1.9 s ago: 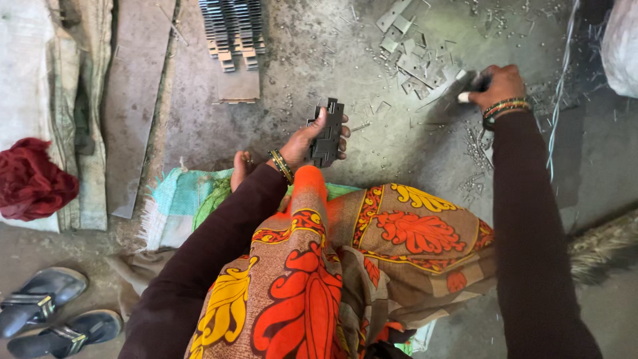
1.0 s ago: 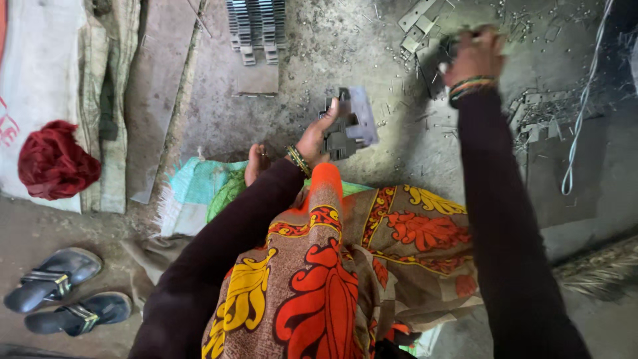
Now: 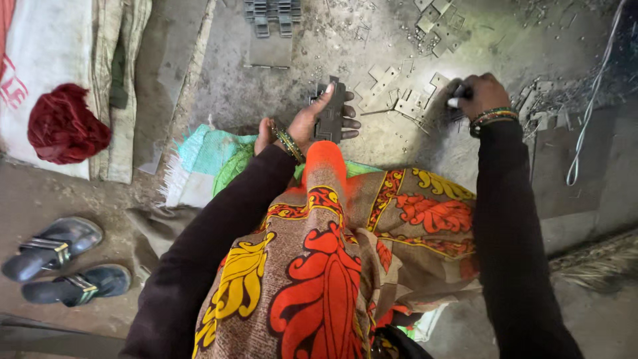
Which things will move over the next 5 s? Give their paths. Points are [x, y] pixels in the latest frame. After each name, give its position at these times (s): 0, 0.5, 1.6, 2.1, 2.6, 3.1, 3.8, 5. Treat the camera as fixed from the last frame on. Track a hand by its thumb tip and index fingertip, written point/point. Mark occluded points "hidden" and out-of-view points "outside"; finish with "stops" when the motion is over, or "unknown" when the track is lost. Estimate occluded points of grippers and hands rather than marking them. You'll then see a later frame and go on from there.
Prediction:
stack of metal hinge plates: [330, 112] [332, 112] [335, 119] [349, 114] [339, 99] [353, 81] [336, 95] [325, 117]
small dark magnet: [459, 93] [462, 102] [397, 74] [404, 97] [423, 78] [444, 58] outside [421, 74]
left hand: [328, 87]/[353, 97] [331, 86]/[356, 98] [337, 102]/[352, 112] [346, 95]/[367, 108] [340, 81]/[361, 90] [363, 94]/[343, 57] [331, 65]/[356, 74] [325, 103]/[342, 108]
right hand: [467, 98]/[469, 82] [446, 116]/[464, 97] [407, 81]/[398, 60] [408, 105]/[416, 78] [419, 73]/[439, 35] [438, 76]/[444, 63] outside [408, 86]/[434, 71]

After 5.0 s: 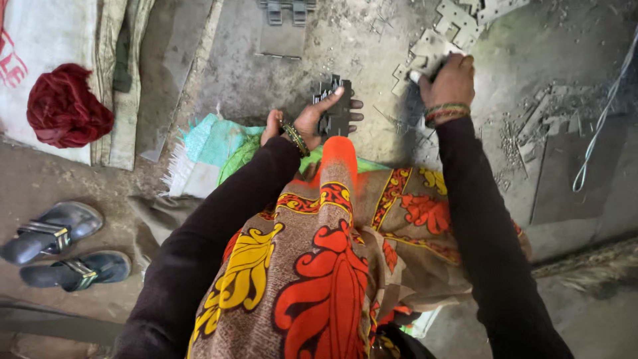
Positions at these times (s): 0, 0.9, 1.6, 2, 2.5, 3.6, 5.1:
small dark magnet: [435, 70] [422, 93] [422, 89] [422, 86] [422, 81] [458, 34] [454, 75]
left hand: [338, 93]/[354, 100] [335, 85]/[358, 86] [328, 78]/[355, 80] [339, 85]/[352, 89] [333, 86]/[354, 86] [328, 81]/[354, 85] [330, 86]/[353, 87]
right hand: [420, 82]/[448, 68] [416, 106]/[425, 83] [419, 93]/[437, 80] [404, 90]/[415, 83] [413, 92]/[421, 76] [458, 47]/[479, 18] [441, 85]/[450, 69]

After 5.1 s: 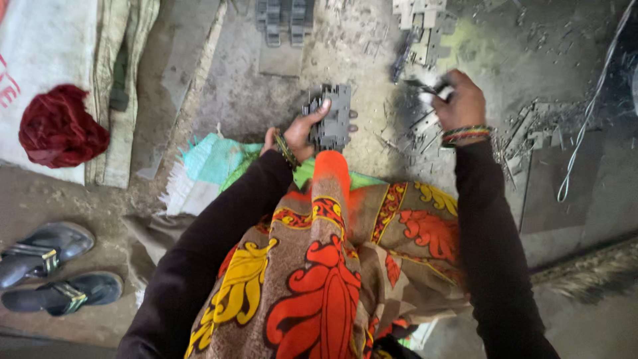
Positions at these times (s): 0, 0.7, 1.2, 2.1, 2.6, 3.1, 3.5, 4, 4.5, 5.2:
stack of metal hinge plates: [332, 118] [325, 113] [326, 116] [332, 114] [330, 118] [324, 120] [318, 119] [315, 114] [309, 123] [326, 120]
small dark magnet: [443, 90] [389, 70] [414, 66] [468, 57] [357, 53] [367, 67] [373, 82] [358, 147] [341, 139] [373, 117]
left hand: [323, 101]/[345, 102] [317, 99]/[337, 98] [311, 99]/[340, 100] [314, 99]/[343, 102] [315, 103]/[333, 107] [302, 102]/[325, 105] [292, 94]/[329, 101] [294, 96]/[325, 99] [283, 99]/[316, 104] [313, 102]/[332, 113]
right hand: [430, 99]/[439, 84] [373, 79]/[394, 73] [421, 34]/outside [442, 56]/[455, 51] [367, 73]/[347, 45] [375, 83]/[371, 55] [367, 94]/[384, 70] [365, 161]/[364, 140] [344, 155]/[343, 133] [380, 115]/[372, 116]

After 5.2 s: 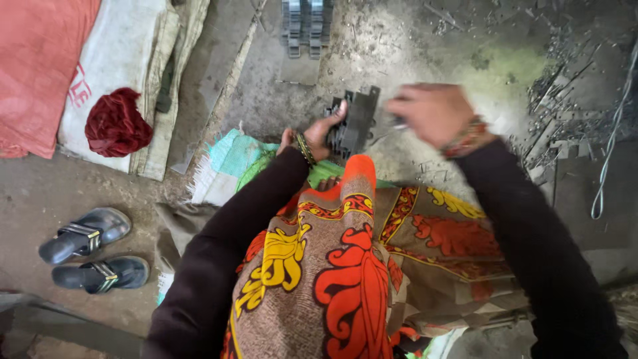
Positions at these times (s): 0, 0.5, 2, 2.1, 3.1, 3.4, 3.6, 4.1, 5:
stack of metal hinge plates: [354, 123] [357, 110] [375, 118] [373, 118] [309, 33] [310, 20] [315, 11] hidden hidden
long twisted wire rod: [623, 100] [623, 100] [623, 100] [623, 100] [623, 100] [623, 100] [623, 100] [623, 100] [621, 59]
left hand: [342, 105]/[361, 117] [353, 106]/[363, 90] [289, 66]/[293, 18] [286, 60]/[295, 14] unknown
right hand: [406, 116]/[399, 116] [346, 145]/[357, 111] [379, 138]/[394, 96] [380, 136]/[395, 95] [313, 61]/[329, 4] [308, 43]/outside [316, 43]/outside unknown

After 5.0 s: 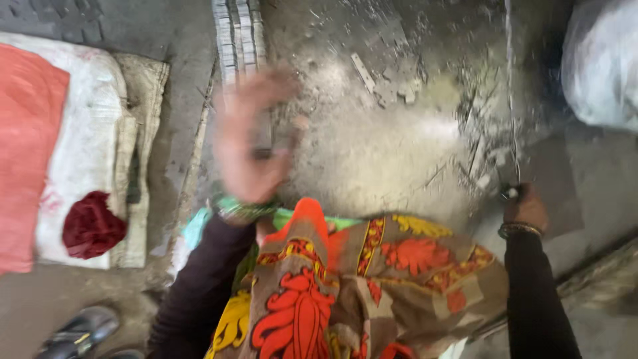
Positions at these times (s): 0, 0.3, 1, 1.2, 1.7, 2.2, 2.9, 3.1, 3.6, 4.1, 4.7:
long twisted wire rod: [511, 90] [522, 148] [528, 206] [529, 180] [454, 124] outside outside outside outside outside [450, 68]
right hand: [507, 194]/[525, 187] [509, 230]/[509, 228] [497, 270]/[478, 259] [484, 268]/[464, 248] [418, 234]/[407, 249] outside outside outside [415, 131]/[431, 109] outside [433, 227]/[444, 199]

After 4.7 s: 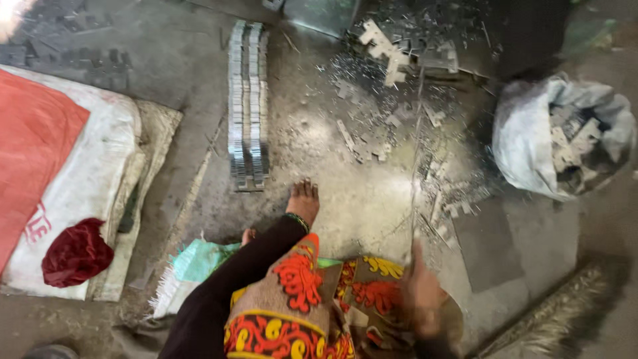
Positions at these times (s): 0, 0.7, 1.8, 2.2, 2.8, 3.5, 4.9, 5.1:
long twisted wire rod: [418, 140] outside [417, 166] [449, 117] [450, 163] [451, 219] [440, 211] [466, 77]
heap of loose metal hinge plates: [387, 65] [361, 117] [381, 122] [386, 126] [378, 154] stops
right hand: [410, 266]/[418, 242] [421, 38]/[428, 22] [432, 279]/[436, 253] [434, 245]/[442, 224] outside [443, 351]/[458, 327] [426, 323]/[435, 299] [443, 177]/[456, 154]

